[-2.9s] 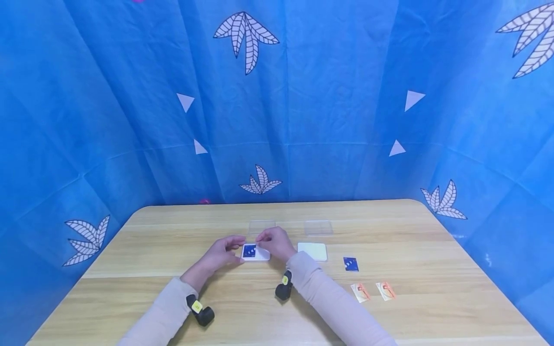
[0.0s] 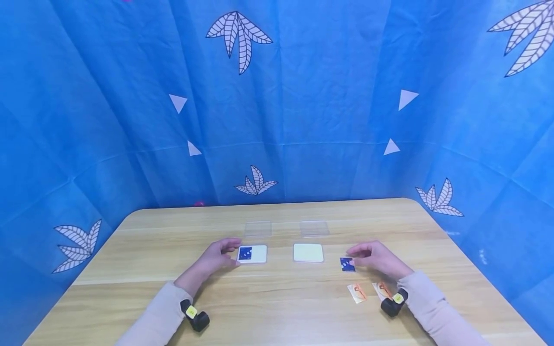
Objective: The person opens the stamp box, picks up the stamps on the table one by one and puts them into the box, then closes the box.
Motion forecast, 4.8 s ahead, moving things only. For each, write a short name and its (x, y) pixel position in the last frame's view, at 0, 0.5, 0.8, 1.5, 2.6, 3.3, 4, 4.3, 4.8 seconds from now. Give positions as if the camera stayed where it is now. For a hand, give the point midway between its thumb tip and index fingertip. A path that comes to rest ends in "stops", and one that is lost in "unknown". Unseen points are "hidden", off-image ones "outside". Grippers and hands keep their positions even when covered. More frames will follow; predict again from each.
blue stamp: (347, 264) (347, 264) (348, 264) (348, 265) (348, 264) (347, 260) (331, 248) (316, 246) (291, 244)
right hand: (346, 259) (348, 262) (348, 262) (348, 263) (347, 263) (348, 255) (333, 243) (318, 241) (293, 238)

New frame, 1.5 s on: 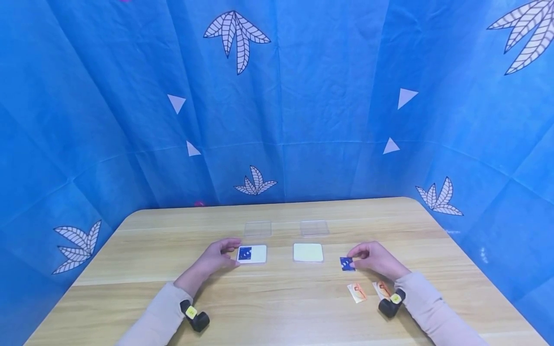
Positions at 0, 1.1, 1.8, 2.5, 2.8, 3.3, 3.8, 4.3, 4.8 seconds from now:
blue stamp: (347, 264) (347, 264) (347, 260) (331, 248) (315, 246) (290, 244) (272, 248) (260, 250) (260, 252)
right hand: (347, 263) (347, 263) (348, 255) (333, 243) (317, 240) (293, 238) (273, 241) (260, 245) (260, 246)

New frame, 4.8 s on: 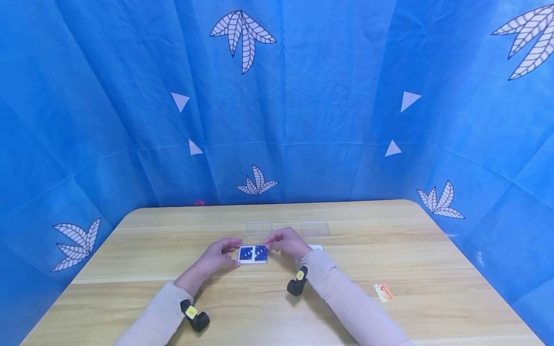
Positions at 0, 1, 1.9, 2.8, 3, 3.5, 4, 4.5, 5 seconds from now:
left hand: (238, 253) (238, 253) (238, 253) (235, 249) (233, 247) (241, 242) (268, 244) (289, 246) (296, 248)
right hand: (262, 246) (261, 245) (262, 246) (261, 243) (264, 243) (284, 245) (312, 251) (345, 259) (364, 267)

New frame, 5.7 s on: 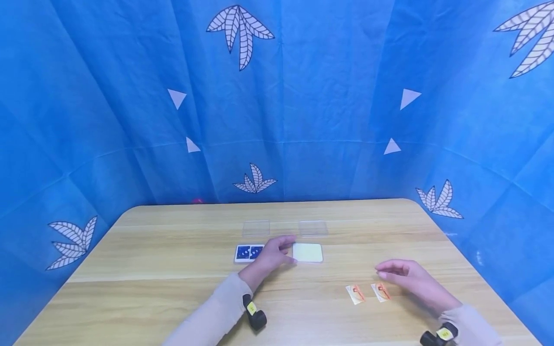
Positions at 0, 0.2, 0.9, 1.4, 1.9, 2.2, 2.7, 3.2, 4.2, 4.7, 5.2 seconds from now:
right hand: (377, 272) (379, 275) (382, 280) (380, 283) stops

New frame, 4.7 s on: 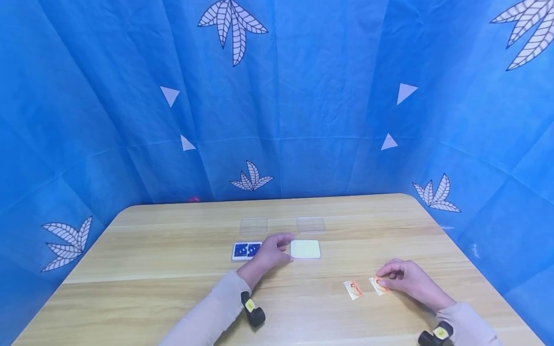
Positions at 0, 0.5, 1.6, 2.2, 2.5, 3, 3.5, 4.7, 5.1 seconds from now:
orange and white stamp: (379, 285) (380, 285) (380, 285) (381, 285) (382, 286) (380, 285) (381, 285) (353, 267) (328, 259)
right hand: (376, 280) (376, 280) (376, 279) (374, 277) (374, 278) (373, 278) (375, 281) (348, 260) (323, 252)

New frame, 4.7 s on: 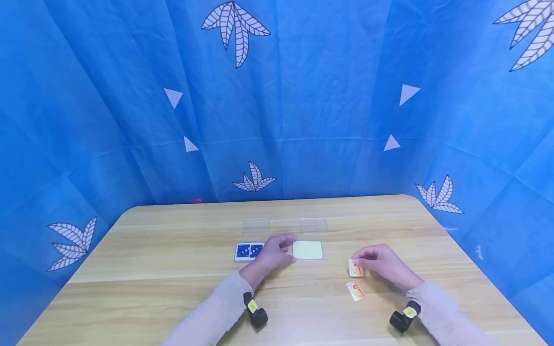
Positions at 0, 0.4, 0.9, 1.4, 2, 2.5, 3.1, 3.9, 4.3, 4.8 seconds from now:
orange and white stamp: (356, 268) (330, 260) (308, 251) (302, 249) stops
right hand: (350, 261) (325, 253) (305, 244) (297, 242) (296, 243) (297, 243) (300, 240) (341, 256) (352, 278) (352, 285)

